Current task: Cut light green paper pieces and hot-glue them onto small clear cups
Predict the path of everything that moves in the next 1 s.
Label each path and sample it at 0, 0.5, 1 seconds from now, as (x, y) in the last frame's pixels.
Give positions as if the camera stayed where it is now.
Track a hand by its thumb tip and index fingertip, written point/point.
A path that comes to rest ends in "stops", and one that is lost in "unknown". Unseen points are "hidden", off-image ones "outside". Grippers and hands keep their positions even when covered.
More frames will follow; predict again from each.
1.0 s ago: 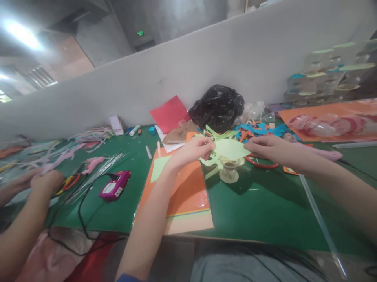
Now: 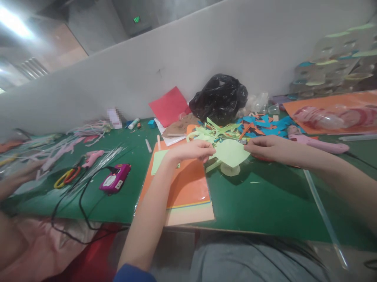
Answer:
left hand: (218, 153)/(208, 161) (207, 131)/(204, 144) (210, 132)/(207, 145)
right hand: (239, 148)/(254, 156) (223, 171)/(217, 151) (223, 169)/(219, 143)

